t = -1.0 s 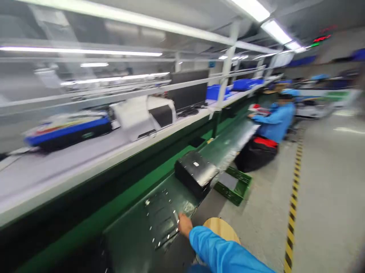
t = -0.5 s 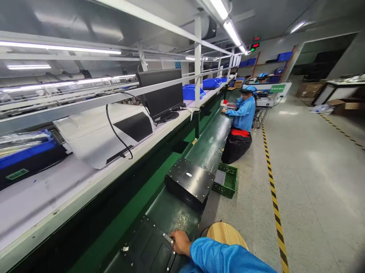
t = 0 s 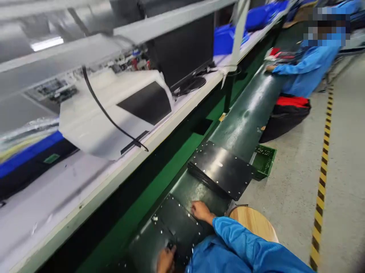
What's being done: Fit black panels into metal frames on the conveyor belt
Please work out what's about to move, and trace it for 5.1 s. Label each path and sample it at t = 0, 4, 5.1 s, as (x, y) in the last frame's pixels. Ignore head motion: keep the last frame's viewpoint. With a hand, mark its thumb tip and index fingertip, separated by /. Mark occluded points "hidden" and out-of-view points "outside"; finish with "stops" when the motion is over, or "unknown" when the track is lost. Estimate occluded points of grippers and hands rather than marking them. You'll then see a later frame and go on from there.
glossy black panel: hidden (180, 147) (175, 240)
left hand: (172, 240)/(171, 251) (176, 151)/(174, 152) unknown
right hand: (195, 210)/(192, 211) (206, 199)/(207, 203) (173, 232)/(176, 229)

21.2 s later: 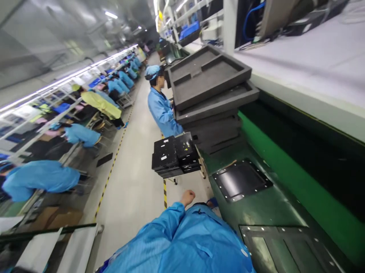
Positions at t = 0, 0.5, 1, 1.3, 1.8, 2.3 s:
left hand: (194, 198)/(196, 197) (154, 172)/(152, 172) (158, 163)/(156, 164) (156, 162)/(156, 164) (149, 161)/(151, 161) unknown

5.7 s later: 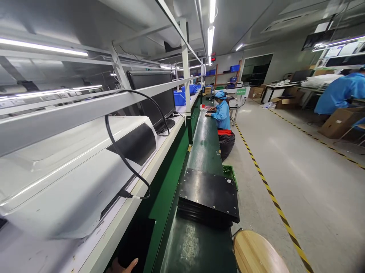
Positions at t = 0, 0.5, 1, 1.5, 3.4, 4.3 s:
glossy black panel: (137, 243) outside outside hidden outside hidden

